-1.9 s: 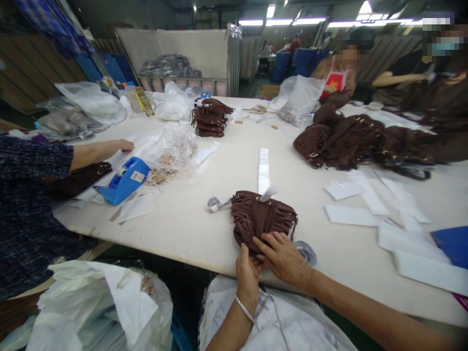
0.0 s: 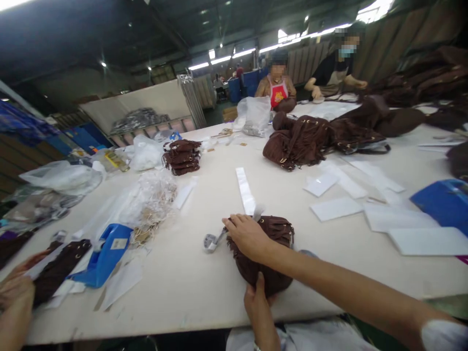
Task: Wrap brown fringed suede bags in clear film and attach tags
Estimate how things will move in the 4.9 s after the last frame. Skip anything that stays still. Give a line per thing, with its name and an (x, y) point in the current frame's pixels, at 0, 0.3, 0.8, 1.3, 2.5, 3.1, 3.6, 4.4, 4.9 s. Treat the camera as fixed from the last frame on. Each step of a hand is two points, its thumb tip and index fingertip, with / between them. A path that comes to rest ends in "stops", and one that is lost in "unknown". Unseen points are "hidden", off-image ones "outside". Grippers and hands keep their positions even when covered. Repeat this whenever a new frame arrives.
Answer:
brown fringed suede bag: (265, 253) (259, 249) (256, 252) (255, 249) (253, 247) (258, 252) (248, 259) (256, 247) (254, 249)
left hand: (260, 272)/(258, 271) (260, 272)/(268, 279) (235, 263)/(236, 256) (237, 277)/(237, 273) (230, 277)/(236, 275) (242, 276)/(248, 260) (241, 284)/(243, 265) (270, 297)/(269, 275) (269, 296)/(270, 280)
right hand: (232, 232)/(225, 220) (222, 214)/(229, 217) (224, 212)/(229, 217) (227, 208)/(233, 211) (227, 207)/(233, 212) (225, 209)/(231, 214) (218, 226)/(221, 220) (260, 266)/(253, 257) (262, 285)/(256, 277)

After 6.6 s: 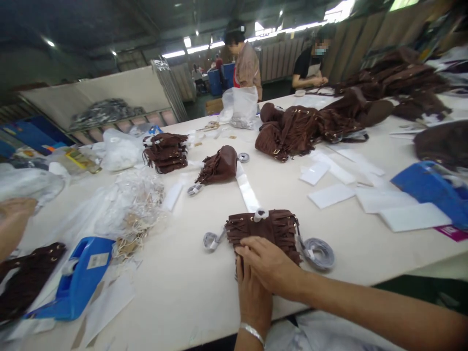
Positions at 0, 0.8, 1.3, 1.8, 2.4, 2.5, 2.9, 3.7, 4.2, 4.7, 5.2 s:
left hand: (268, 273)/(266, 253) (235, 274)/(238, 260) (237, 276)/(243, 280) (233, 263)/(235, 253) (258, 257)/(248, 238) (257, 258)/(248, 239) (264, 258)/(259, 238) (290, 254)/(297, 241) (290, 264)/(306, 260) (301, 270)/(307, 265) (301, 264)/(306, 261)
right hand: (251, 260)/(238, 250) (225, 215)/(228, 215) (226, 213)/(229, 213) (223, 214)/(229, 211) (223, 213)/(228, 212) (222, 219)/(228, 213) (294, 282)/(283, 269) (280, 204)/(281, 206) (272, 201)/(273, 201) stops

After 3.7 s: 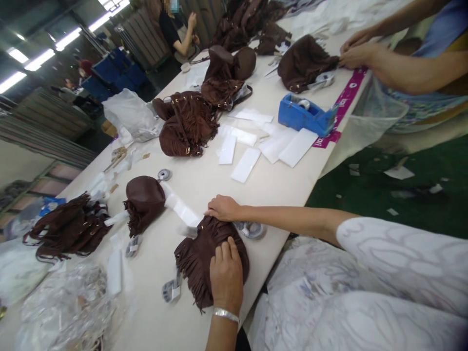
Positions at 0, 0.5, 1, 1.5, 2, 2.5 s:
left hand: (230, 258)/(231, 239) (234, 266)/(241, 254) (245, 262)/(248, 253) (245, 255)/(247, 248) (252, 256)/(253, 248) (252, 256)/(252, 244)
right hand: (205, 213)/(211, 210) (201, 212)/(205, 208) (201, 212)/(207, 209) (201, 214)/(207, 209) (201, 213)/(206, 207) (210, 223)/(209, 226)

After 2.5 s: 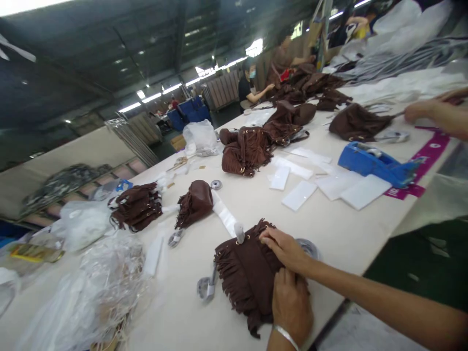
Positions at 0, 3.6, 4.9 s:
brown fringed suede bag: (252, 275) (260, 264) (258, 266)
brown fringed suede bag: (195, 204) (148, 237) (167, 236)
left hand: (304, 290)/(306, 275) (251, 273)/(244, 264) (273, 286)/(260, 265)
right hand: (266, 234)/(263, 237) (146, 238)/(137, 229) (302, 259)/(291, 255)

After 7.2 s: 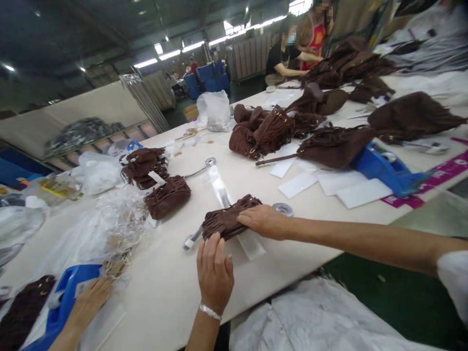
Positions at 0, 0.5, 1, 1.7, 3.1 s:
brown fringed suede bag: (230, 219) (223, 204) (218, 199) (226, 214) (224, 210)
left hand: (229, 257)/(227, 242) (250, 247)/(250, 231) (247, 255)/(249, 241) (253, 258)/(254, 244) (254, 268)/(257, 251)
right hand: (247, 225)/(241, 223) (240, 196)/(234, 194) (233, 194)/(224, 192) (243, 220)/(236, 219) (240, 223)/(230, 219)

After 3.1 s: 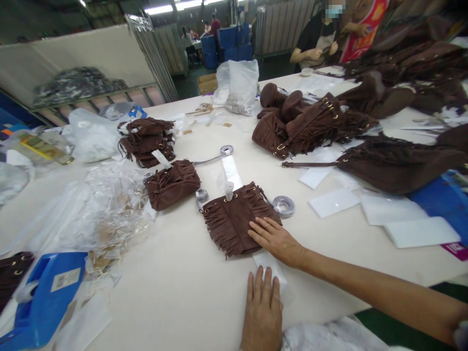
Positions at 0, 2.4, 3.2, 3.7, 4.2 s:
brown paper tag with string: hidden hidden (87, 258) (96, 257) (129, 286)
left hand: (273, 301)/(279, 281) (150, 228)/(152, 219) (19, 273)/(20, 272) (114, 245)/(117, 249) (125, 277)/(127, 284)

